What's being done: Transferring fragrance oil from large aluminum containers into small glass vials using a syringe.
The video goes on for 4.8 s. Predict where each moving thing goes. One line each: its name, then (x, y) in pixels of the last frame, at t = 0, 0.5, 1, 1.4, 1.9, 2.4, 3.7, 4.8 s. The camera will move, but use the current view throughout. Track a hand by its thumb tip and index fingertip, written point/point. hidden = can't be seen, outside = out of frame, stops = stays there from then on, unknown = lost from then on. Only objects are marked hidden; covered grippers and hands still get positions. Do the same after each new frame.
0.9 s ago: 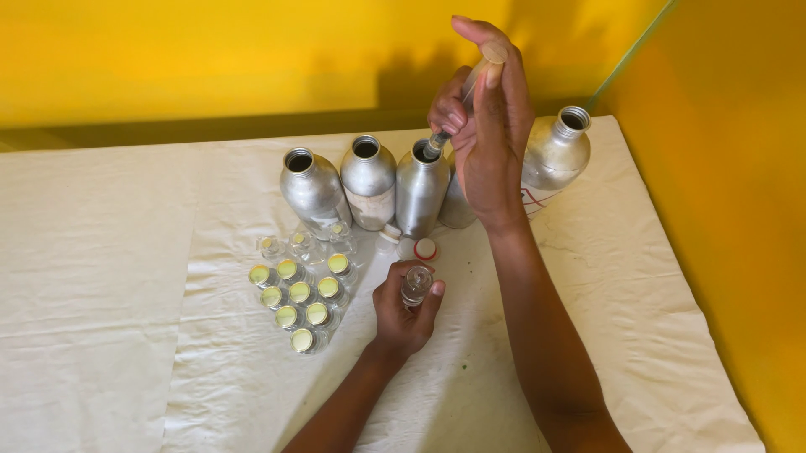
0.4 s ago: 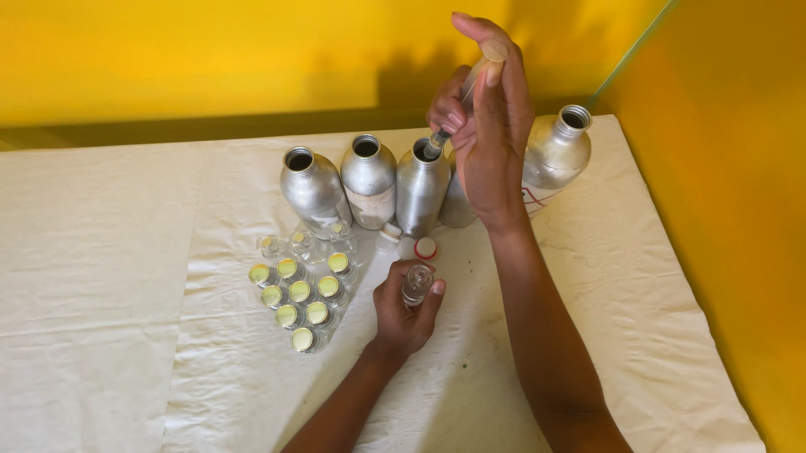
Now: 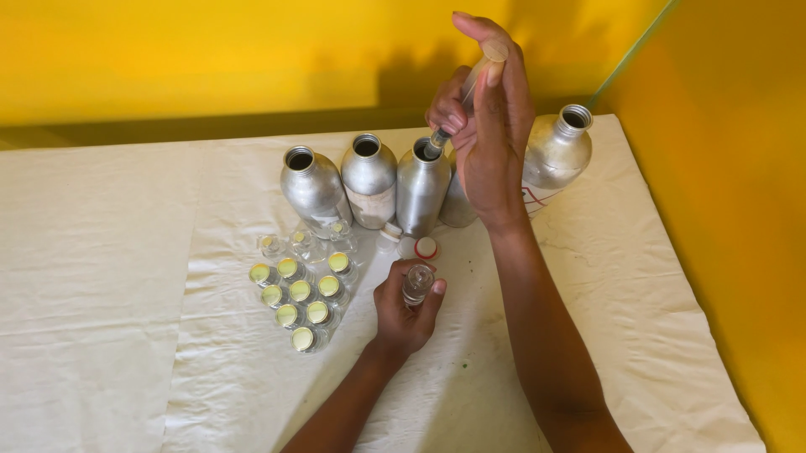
clear plastic syringe: (463, 99) (463, 100) (462, 101) (461, 101) (464, 90) (448, 86) (527, 70) (573, 307)
right hand: (492, 67)/(458, 21) (489, 69)/(456, 25) (490, 69)/(455, 23) (487, 69)/(455, 23) (483, 77)/(455, 26) (429, 100)/(444, 20) (502, 78)/(541, 19) (579, 312)/(599, 303)

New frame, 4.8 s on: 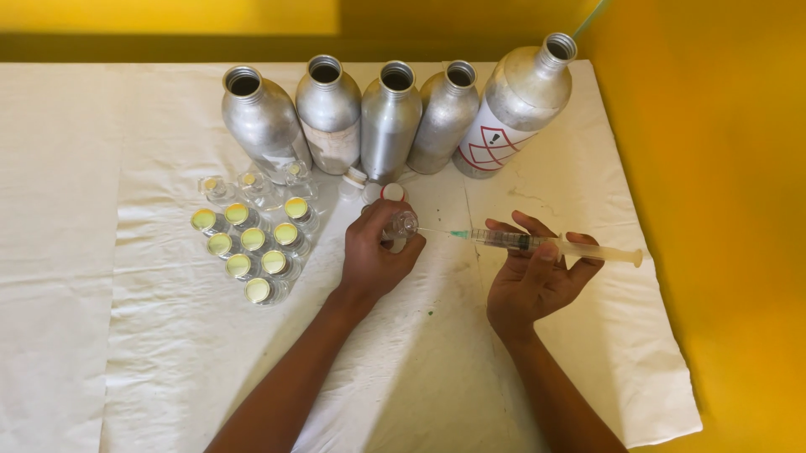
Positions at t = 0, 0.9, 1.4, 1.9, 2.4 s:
clear plastic syringe: (549, 245) (532, 244) (534, 259) (548, 257) (548, 258)
small open clear glass vial: (401, 229) (411, 246) (417, 249) (425, 246) (424, 240)
left hand: (410, 231)/(411, 217) (432, 248)/(417, 236) (436, 243)/(420, 245) (441, 255)/(434, 232) (449, 253)/(433, 227)
right hand: (554, 249)/(574, 241) (633, 247)/(546, 262) (640, 277)/(552, 277) (656, 281)/(569, 279) (652, 277)/(571, 278)

